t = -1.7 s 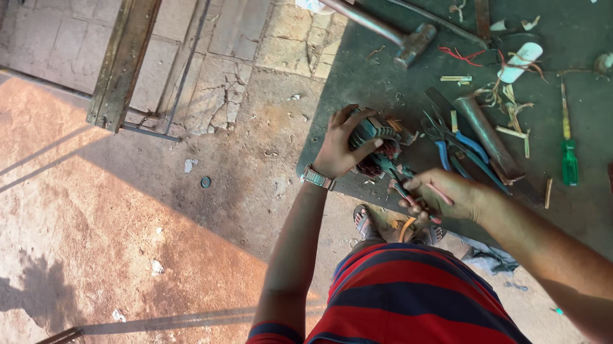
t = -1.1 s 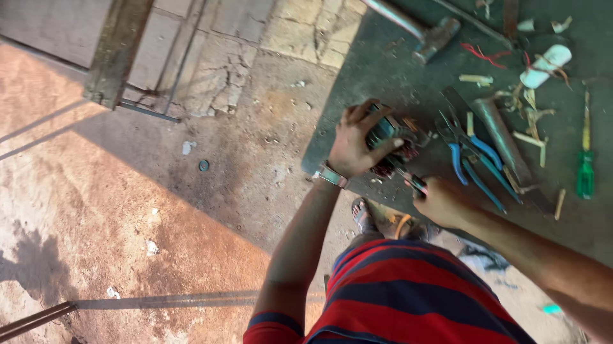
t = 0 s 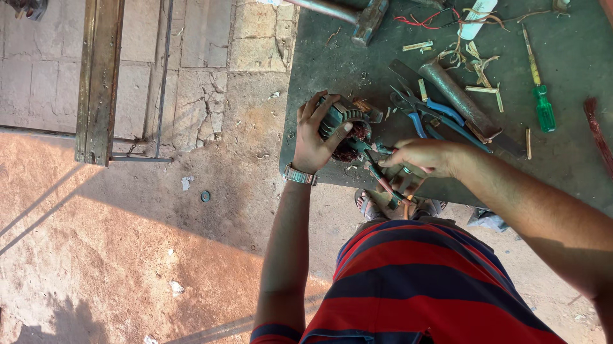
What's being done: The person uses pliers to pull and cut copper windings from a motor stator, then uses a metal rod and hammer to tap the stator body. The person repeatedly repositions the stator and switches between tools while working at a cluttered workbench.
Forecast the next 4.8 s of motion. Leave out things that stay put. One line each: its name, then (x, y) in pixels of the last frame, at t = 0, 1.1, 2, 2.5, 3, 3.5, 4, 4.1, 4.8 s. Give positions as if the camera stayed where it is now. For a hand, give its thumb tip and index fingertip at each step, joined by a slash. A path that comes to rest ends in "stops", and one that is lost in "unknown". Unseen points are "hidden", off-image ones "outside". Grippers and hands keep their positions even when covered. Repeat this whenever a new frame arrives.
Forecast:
finned motor stator with copper windings: (345, 129) (321, 129) (340, 137) (364, 120) (369, 126) stops
pink and black handled pliers: (375, 161) (383, 175) (462, 110) (510, 112) (515, 107) (534, 112) (548, 114) (522, 119) (537, 93)
small pale slot wedge strip: hidden (341, 163) (494, 75) (494, 75) (494, 75) (494, 75) (494, 75) (494, 75) hidden
left hand: (353, 127)/(337, 97) (309, 119)/(306, 99) (338, 145)/(324, 112) (394, 131)/(389, 109) (473, 180)/(472, 176) (484, 208)/(469, 206) (446, 192)/(472, 159) (417, 175)/(434, 128) (374, 170)/(374, 123)
right hand: (380, 164)/(382, 177) (404, 187)/(393, 162) (464, 127)/(443, 109) (515, 125)/(487, 102) (502, 141)/(483, 105) (489, 138)/(507, 103) (508, 144)/(529, 108) (504, 149)/(526, 108) (489, 128)/(493, 108)

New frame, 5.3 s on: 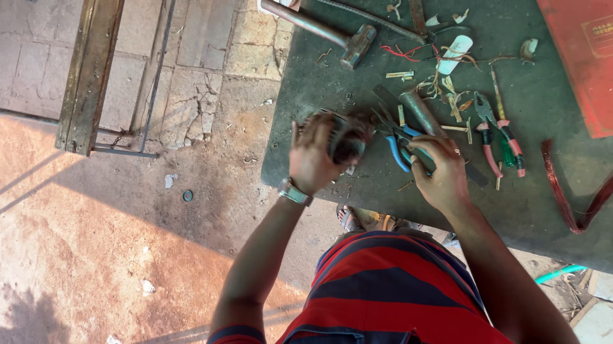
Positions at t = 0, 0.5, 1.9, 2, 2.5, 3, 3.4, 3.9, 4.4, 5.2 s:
finned motor stator with copper windings: (338, 140) (305, 140) (312, 148) (313, 147) (310, 156) (314, 153) (323, 152) (317, 159) (327, 151) (330, 163)
pink and black handled pliers: (494, 129) (494, 129) (494, 129) (494, 129) (494, 129) (494, 129) (494, 129) (494, 129) (493, 123) (392, 210)
left hand: (352, 163)/(333, 122) (316, 162)/(285, 130) (322, 173)/(294, 144) (321, 174)/(294, 145) (323, 182)/(293, 159) (321, 174)/(294, 155) (328, 171)/(307, 151) (333, 182)/(295, 157) (345, 178)/(309, 141) (342, 191)/(310, 151)
right hand: (414, 159)/(412, 144) (330, 164)/(329, 115) (326, 167)/(327, 116) (327, 165)/(327, 116) (329, 166)/(322, 130) (332, 166)/(329, 134) (340, 164)/(338, 132) (352, 178)/(338, 146) (485, 152)/(510, 120) (393, 223)/(385, 225)

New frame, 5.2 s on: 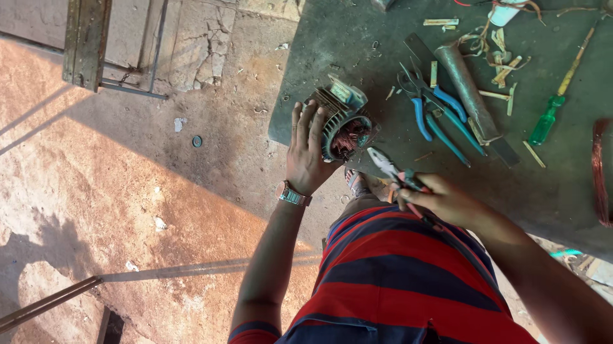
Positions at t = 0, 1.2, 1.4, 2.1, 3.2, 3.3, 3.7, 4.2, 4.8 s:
finned motor stator with copper windings: (342, 124) (329, 125) (331, 122) (328, 115) (333, 119) (335, 119) (336, 112) (338, 120) (318, 127)
pink and black handled pliers: (402, 180) (371, 165) (368, 166) (361, 158) (554, 111) (577, 97) (586, 88) (581, 104) (581, 104)
left hand: (351, 155)/(321, 108) (319, 158)/(309, 105) (329, 118)/(319, 83) (326, 104)/(318, 81) (309, 98)/(321, 81) (332, 105)/(321, 83) (316, 84)/(315, 77) (310, 104)/(309, 95) (306, 120)/(294, 102)
right hand: (401, 194)/(391, 194) (360, 170)/(359, 176) (369, 173)/(367, 177) (376, 173)/(363, 156) (545, 118)/(552, 93) (554, 125)/(565, 114) (571, 105)/(599, 88) (346, 162)/(360, 96) (331, 149)/(328, 107)

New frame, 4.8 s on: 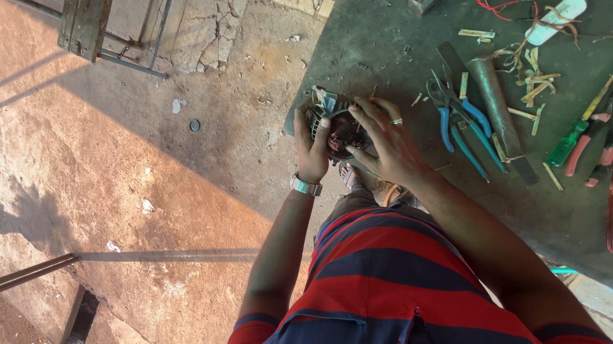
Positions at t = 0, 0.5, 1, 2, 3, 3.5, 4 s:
finned motor stator with copper windings: (338, 127) (341, 129) (338, 131) (344, 131) (330, 132) (334, 132) (361, 124)
pink and black handled pliers: (600, 136) (600, 136) (600, 136) (600, 136) (600, 136) (600, 136) (598, 119)
left hand: (326, 119)/(314, 98) (330, 123)/(315, 104) (330, 130)/(317, 107) (336, 130)/(320, 107) (331, 129)/(306, 98) (338, 134)/(309, 100) (367, 138)/(342, 88)
right hand: (349, 151)/(354, 107) (346, 166)/(362, 102) (350, 162)/(352, 107) (352, 157)/(358, 99) (341, 155)/(333, 98) (478, 119)/(509, 74) (566, 151)/(610, 122)

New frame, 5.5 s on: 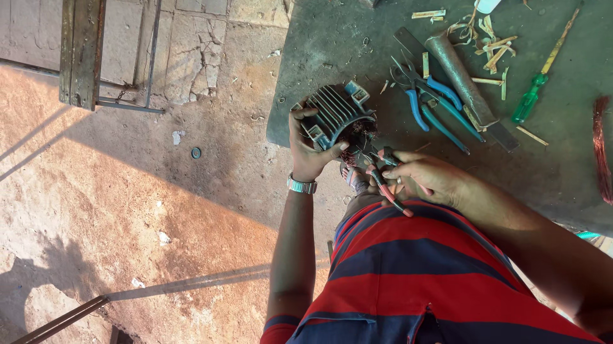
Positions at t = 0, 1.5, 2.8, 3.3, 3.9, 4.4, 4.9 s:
pink and black handled pliers: (379, 168) (381, 151) (475, 145) (430, 163) (409, 170) (377, 169) (371, 173)
small pale slot wedge strip: hidden (351, 139) (509, 57) stops
left hand: (347, 145)/(314, 111) (313, 105)/(305, 98) (317, 122)/(308, 106) (330, 116)/(317, 100) (323, 130)/(305, 103) (320, 144)/(303, 111) (320, 147)/(302, 115)
right hand: (390, 173)/(376, 168) (413, 173)/(390, 143) (474, 167)/(469, 152) (434, 176)/(422, 165) (418, 182)/(409, 180) (391, 180)/(381, 178) (385, 184)/(365, 180)

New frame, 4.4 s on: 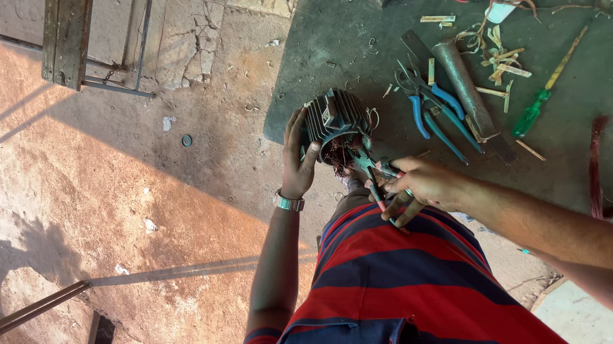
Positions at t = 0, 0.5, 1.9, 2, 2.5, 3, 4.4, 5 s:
pink and black handled pliers: (374, 173) (369, 177) (366, 176) (366, 175) (373, 177) (372, 176) (389, 178) (512, 126)
left hand: (319, 144)/(302, 109) (319, 148)/(301, 113) (319, 158)/(296, 121) (319, 158)/(297, 121) (321, 155)/(297, 120) (345, 138)/(302, 94) (316, 94)/(311, 82) (347, 113)/(335, 82)
right hand: (388, 185)/(377, 182) (382, 189)/(362, 183) (384, 186)/(369, 174) (381, 186)/(366, 175) (384, 193)/(367, 184) (382, 193)/(371, 186) (416, 211)/(392, 196) (506, 141)/(493, 132)

